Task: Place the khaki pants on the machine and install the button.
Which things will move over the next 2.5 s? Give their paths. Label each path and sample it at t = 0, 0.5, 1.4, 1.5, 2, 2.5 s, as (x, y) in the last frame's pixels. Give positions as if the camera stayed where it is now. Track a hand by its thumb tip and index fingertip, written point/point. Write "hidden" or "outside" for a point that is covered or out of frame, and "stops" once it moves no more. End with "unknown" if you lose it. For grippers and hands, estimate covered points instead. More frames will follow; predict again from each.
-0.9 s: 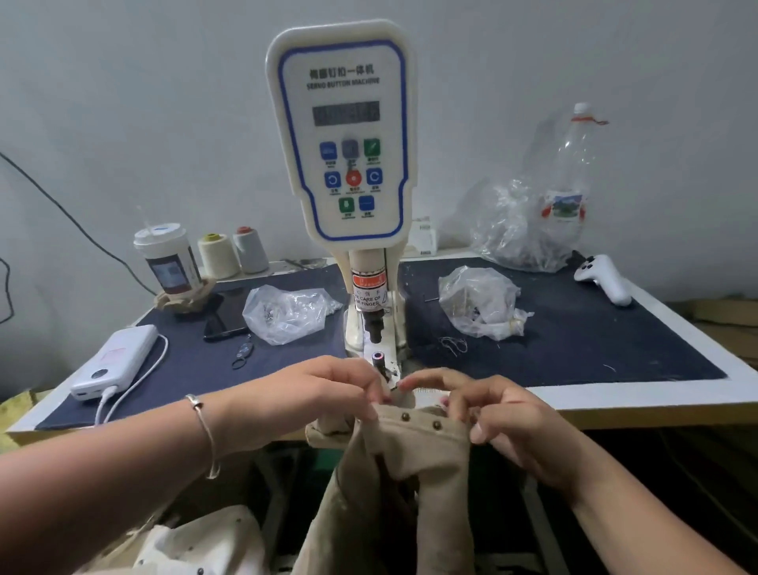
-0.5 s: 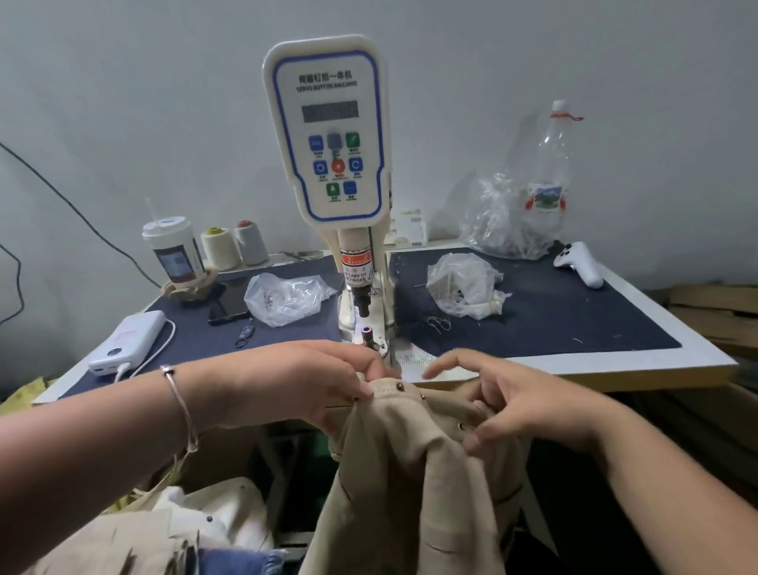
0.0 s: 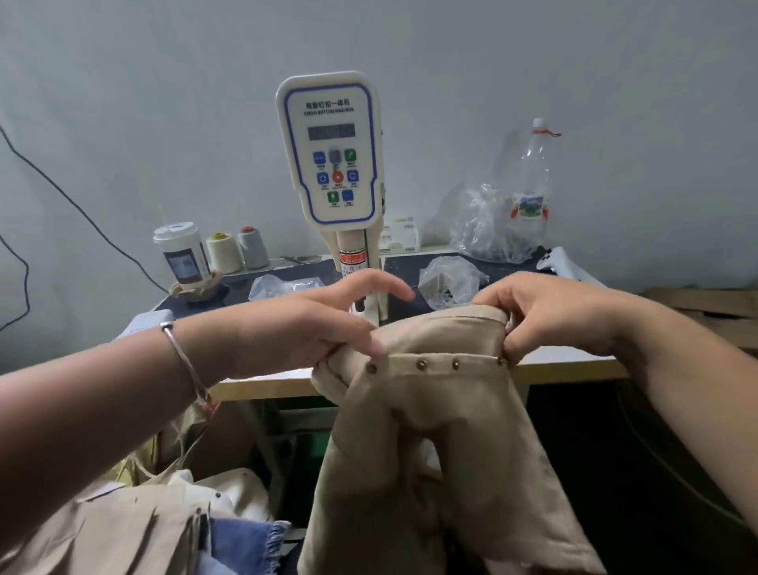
khaki shorts with studded pockets: (432, 445) (413, 439) outside outside outside outside
left hand: (373, 359)/(419, 314) (230, 428)/(239, 401) unknown
right hand: (512, 367)/(480, 358) (577, 327)/(537, 319) (247, 97)/(269, 103) (105, 93)/(100, 101) outside outside

